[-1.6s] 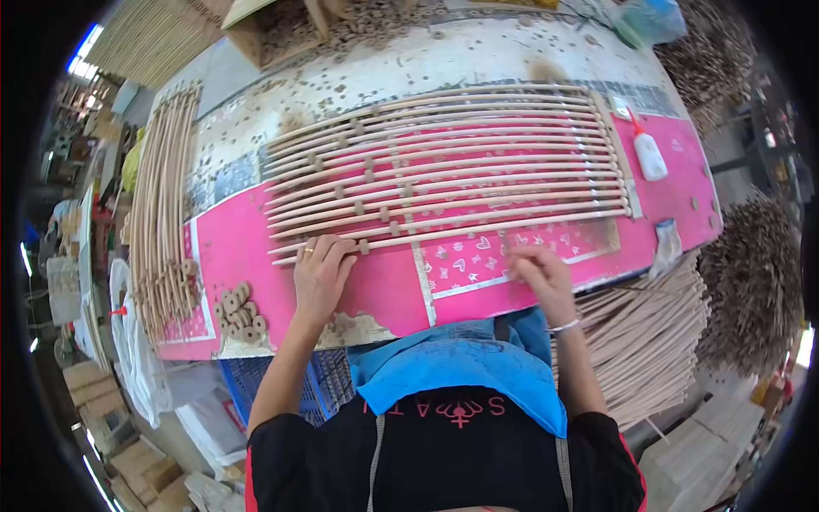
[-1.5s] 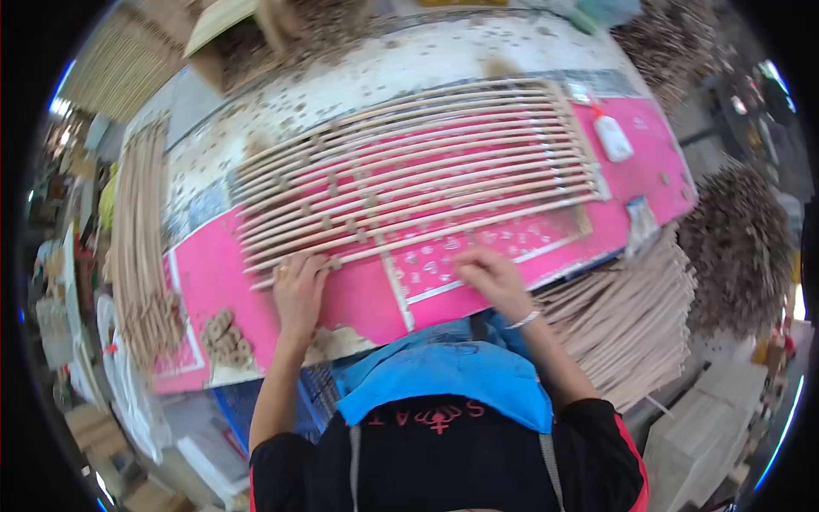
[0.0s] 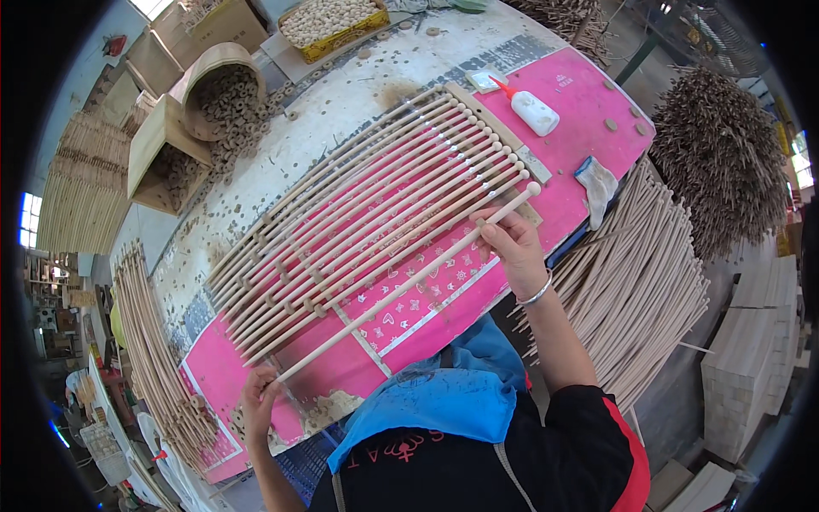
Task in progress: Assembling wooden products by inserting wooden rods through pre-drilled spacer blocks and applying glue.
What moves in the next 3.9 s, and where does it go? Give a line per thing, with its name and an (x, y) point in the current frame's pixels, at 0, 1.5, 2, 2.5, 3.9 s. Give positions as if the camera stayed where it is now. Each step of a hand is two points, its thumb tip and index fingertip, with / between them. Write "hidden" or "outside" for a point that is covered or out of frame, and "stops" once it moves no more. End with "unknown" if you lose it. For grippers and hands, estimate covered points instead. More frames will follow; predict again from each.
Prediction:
ball-tipped wooden rod with spacer: (412, 282) (421, 265) stops
ball-tipped wooden rod with spacer: (389, 264) (389, 264) (406, 233) (416, 262) (418, 276)
left hand: (273, 379)/(276, 375) (314, 333)/(307, 316) (298, 335)/(294, 317) (327, 349)/(318, 322) (307, 353)/(306, 346)
right hand: (482, 225)/(471, 213) (525, 218)/(527, 216) (467, 260)/(462, 250) (371, 305)/(365, 295) (504, 210)/(502, 212)

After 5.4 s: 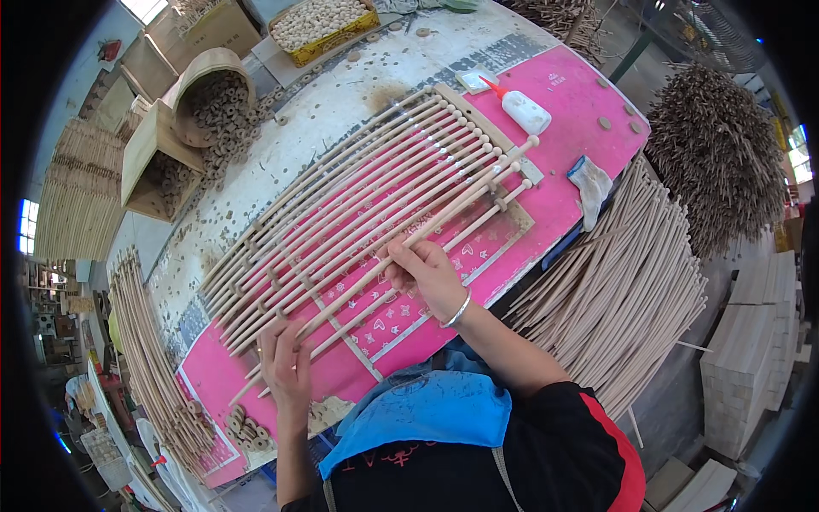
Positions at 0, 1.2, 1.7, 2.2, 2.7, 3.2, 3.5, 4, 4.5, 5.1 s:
ball-tipped wooden rod with spacer: (388, 261) (390, 295) (396, 290) (391, 274) stops
left hand: (304, 340)/(298, 324) (331, 357)/(328, 341) (335, 349)/(332, 334) (358, 303)/(358, 289) (370, 294)/(371, 280) (367, 293)/(369, 273) (370, 298)/(367, 268) (389, 310)/(397, 285) (382, 312)/(395, 286) (359, 294)/(363, 275)
right hand: (392, 243)/(379, 256) (455, 232)/(446, 221) (468, 235)/(461, 229) (511, 207)/(511, 207) (476, 243)/(470, 234) (472, 245)/(467, 235) (471, 244)/(467, 233) (509, 224)/(507, 204) (507, 221)/(505, 203) (514, 196)/(510, 182)

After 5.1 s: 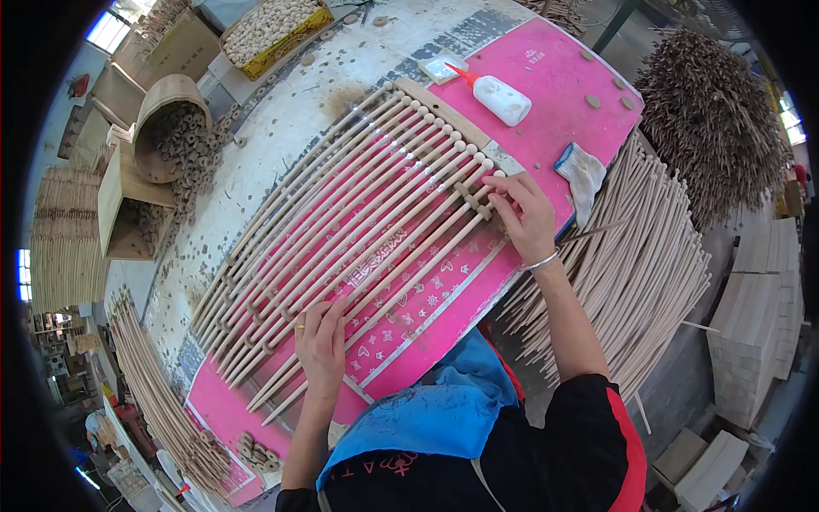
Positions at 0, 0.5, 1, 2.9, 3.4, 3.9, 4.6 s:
ball-tipped wooden rod with spacer: (352, 255) (352, 258) (360, 287) (400, 323) (404, 312) stops
left hand: (341, 319)/(342, 300) (318, 307)/(318, 288) (308, 332)/(310, 316) (361, 365)/(359, 353) (387, 336)/(386, 325) (393, 329)/(390, 317) (395, 329)/(394, 316)
right hand: (495, 197)/(489, 182) (489, 185)/(484, 173) (387, 278)/(373, 273) (477, 261)/(470, 255) (496, 236)/(508, 229) (498, 237)/(501, 225) (499, 233)/(502, 223)

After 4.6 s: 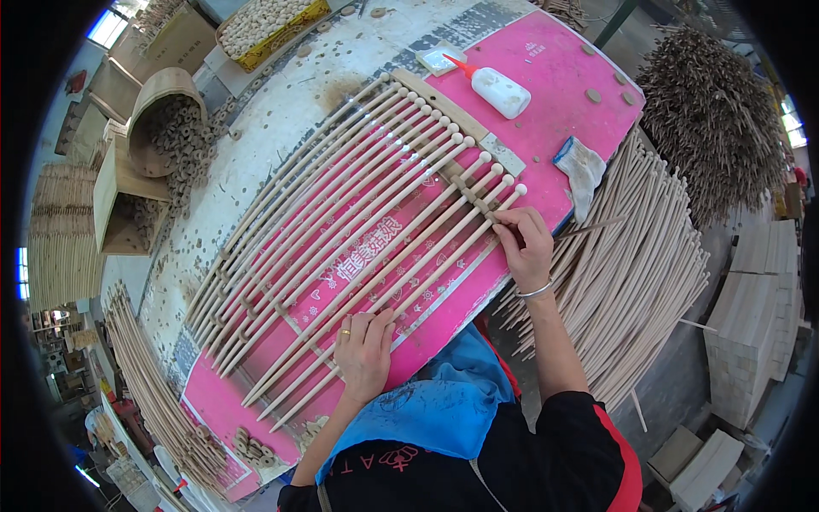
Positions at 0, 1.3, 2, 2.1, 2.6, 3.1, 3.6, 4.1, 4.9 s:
ball-tipped wooden rod with spacer: (343, 247) (361, 277) (373, 276) (365, 285) (366, 290) (368, 290) (352, 264) stops
left hand: (390, 324)/(389, 310) (287, 359)/(277, 345) (320, 350)/(315, 342) (317, 359)/(311, 350) (315, 361)/(310, 347) (322, 346)/(317, 332) (343, 273)/(340, 263) (355, 269)/(350, 257) (348, 269)/(350, 251)
right hand: (497, 227)/(500, 217) (364, 252)/(356, 266) (329, 338)/(318, 323) (356, 297)/(345, 281) (406, 246)/(397, 236) (417, 238)/(418, 236) (472, 207)/(469, 206) (476, 210)/(470, 207) (449, 169)/(442, 160)

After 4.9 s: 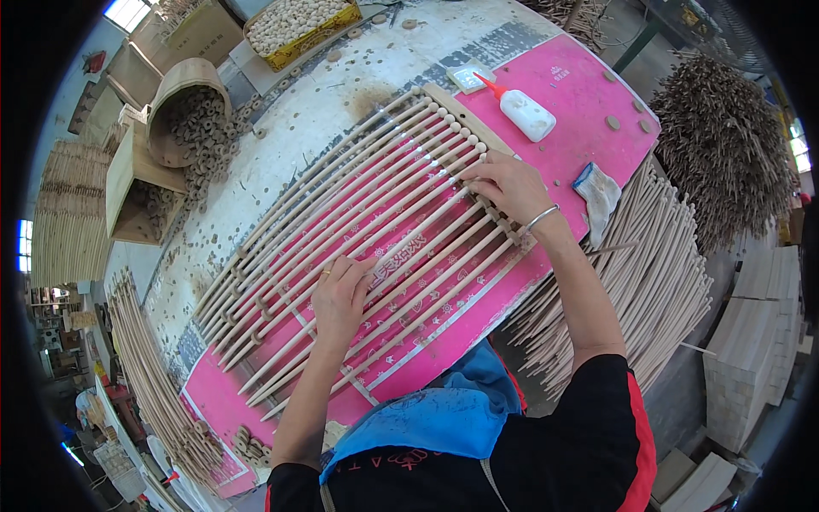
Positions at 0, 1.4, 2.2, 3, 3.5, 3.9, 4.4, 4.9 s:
ball-tipped wooden rod with spacer: (351, 246) (370, 268) (374, 273) (372, 294) (373, 293) (376, 285) (376, 271) (362, 256)
left hand: (368, 278)/(372, 260) (289, 359)/(275, 334) (338, 338)/(311, 290) (329, 355)/(328, 331) (336, 340)/(336, 318) (341, 325)/(343, 302) (348, 300)/(351, 278) (369, 253)/(374, 237)
right hand: (472, 186)/(466, 177) (424, 216)/(407, 231) (353, 307)/(339, 304) (419, 247)/(410, 229) (431, 241)/(426, 227) (453, 224)/(437, 215) (464, 208)/(459, 218) (488, 213)/(475, 214)

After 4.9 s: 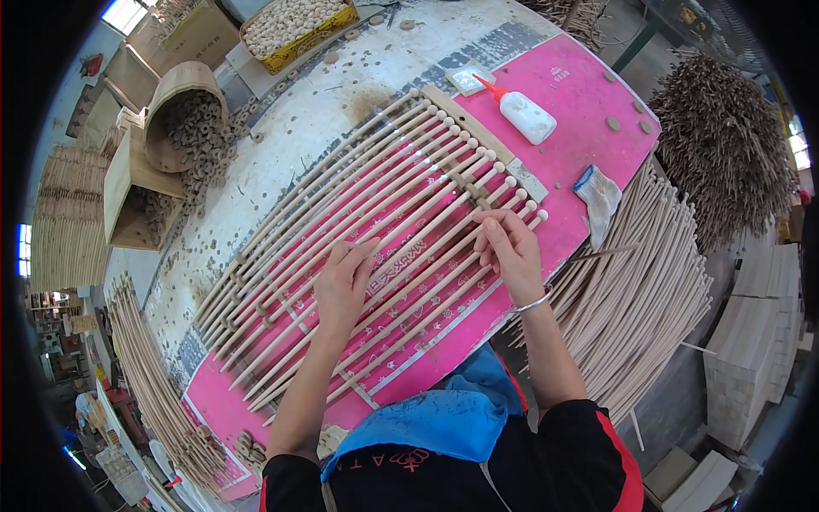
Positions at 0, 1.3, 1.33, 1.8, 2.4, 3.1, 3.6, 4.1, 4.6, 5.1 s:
ball-tipped wooden rod with spacer: (348, 244) (348, 244) (348, 244) (348, 244) (375, 258) (389, 278) (384, 293) (385, 298) (379, 286) (368, 261)
left hand: (369, 258)/(373, 242) (368, 258)/(372, 240) (369, 258)/(373, 241) (335, 262)/(339, 244) (283, 348)/(274, 323) (351, 348)/(322, 300) (334, 367)/(317, 329) (337, 365)/(335, 344) (340, 332)/(342, 311) (365, 265)/(369, 247)
right hand: (488, 217)/(475, 218) (468, 179)/(462, 172) (468, 180)/(463, 173) (472, 176)/(465, 168) (401, 225)/(389, 244) (363, 312)/(354, 310) (414, 275)/(402, 259) (430, 265)/(421, 248) (460, 231)/(459, 234) (482, 228)/(473, 229)

